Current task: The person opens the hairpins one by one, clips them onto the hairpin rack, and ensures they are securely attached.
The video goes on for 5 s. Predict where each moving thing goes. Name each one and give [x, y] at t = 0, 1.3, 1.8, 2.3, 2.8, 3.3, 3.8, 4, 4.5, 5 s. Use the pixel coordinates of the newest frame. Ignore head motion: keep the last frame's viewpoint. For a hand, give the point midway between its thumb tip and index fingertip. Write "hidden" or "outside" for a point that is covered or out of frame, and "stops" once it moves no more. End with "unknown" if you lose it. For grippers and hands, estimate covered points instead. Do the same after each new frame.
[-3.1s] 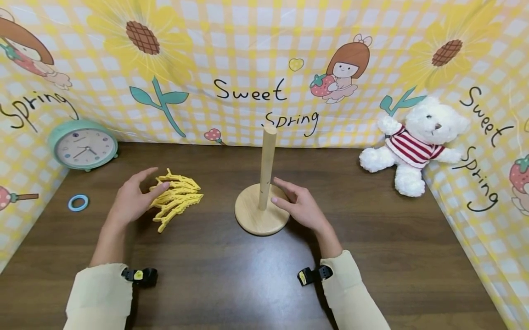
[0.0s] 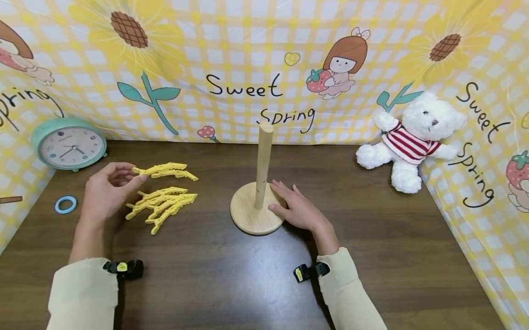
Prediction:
yellow hair clip: [160, 169] [193, 169] [195, 169] [204, 171] [208, 178] [218, 183] [230, 188] [234, 190] [242, 195] [250, 197]
left hand: [133, 171] [168, 173] [169, 172] [181, 178] [189, 189] [202, 192] [212, 197] [215, 199] [224, 202] [231, 202]

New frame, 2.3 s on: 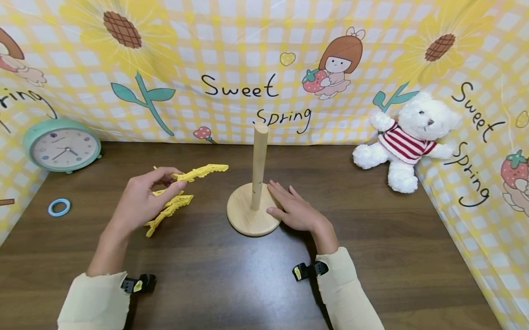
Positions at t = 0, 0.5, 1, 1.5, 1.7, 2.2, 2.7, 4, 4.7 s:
yellow hair clip: [199, 172] [204, 179] [214, 184] [227, 190] [230, 191] [238, 196] [246, 198] stops
left hand: [176, 180] [184, 191] [198, 194] [207, 198] [211, 200] [220, 203] [227, 203] [222, 201] [177, 176]

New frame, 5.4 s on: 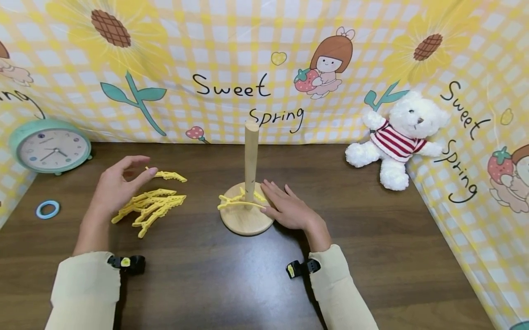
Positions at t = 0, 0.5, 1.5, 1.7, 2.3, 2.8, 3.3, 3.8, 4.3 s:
yellow hair clip: [164, 174] [164, 174] [165, 173] [166, 173] [170, 169] [175, 166] [188, 166] [198, 172] [203, 178]
left hand: [145, 164] [140, 160] [147, 171] [147, 171] [150, 168] [153, 168] [165, 171] [174, 178] [182, 186]

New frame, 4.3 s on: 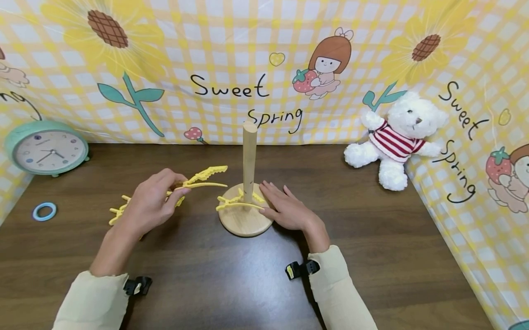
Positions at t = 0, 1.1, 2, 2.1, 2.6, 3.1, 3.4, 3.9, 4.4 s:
yellow hair clip: [201, 179] [231, 190] [241, 194] stops
left hand: [181, 187] [213, 197] [219, 199] [219, 199] [219, 199] [206, 195] [190, 192] [158, 189] [125, 190]

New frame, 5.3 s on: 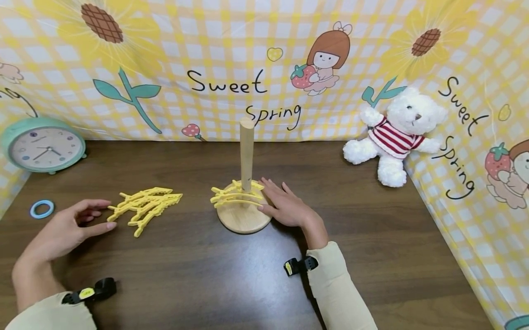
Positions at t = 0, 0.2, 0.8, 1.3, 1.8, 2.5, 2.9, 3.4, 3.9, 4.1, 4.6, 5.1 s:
yellow hair clip: [134, 204] [134, 204] [134, 204] [129, 199] [125, 183] [153, 168] [176, 167] [199, 167] [213, 170] [221, 171] [234, 177] [238, 180]
left hand: [109, 211] [109, 210] [111, 210] [103, 205] [99, 197] [129, 179] [152, 177] [174, 179] [191, 180] [198, 181] [212, 188] [211, 189]

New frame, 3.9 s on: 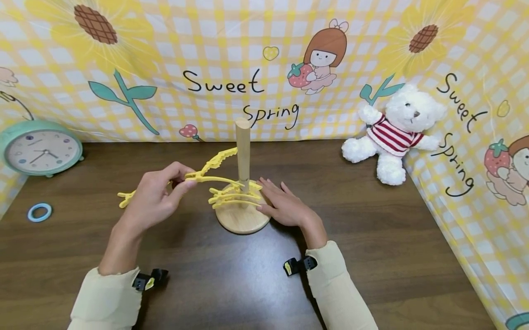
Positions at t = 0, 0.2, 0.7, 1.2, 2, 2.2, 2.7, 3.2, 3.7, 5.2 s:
yellow hair clip: [210, 171] [217, 171] [232, 178] [235, 181] stops
left hand: [188, 181] [195, 182] [209, 189] [209, 190] [211, 190] [215, 190] [215, 192] [206, 187] [164, 180] [119, 195]

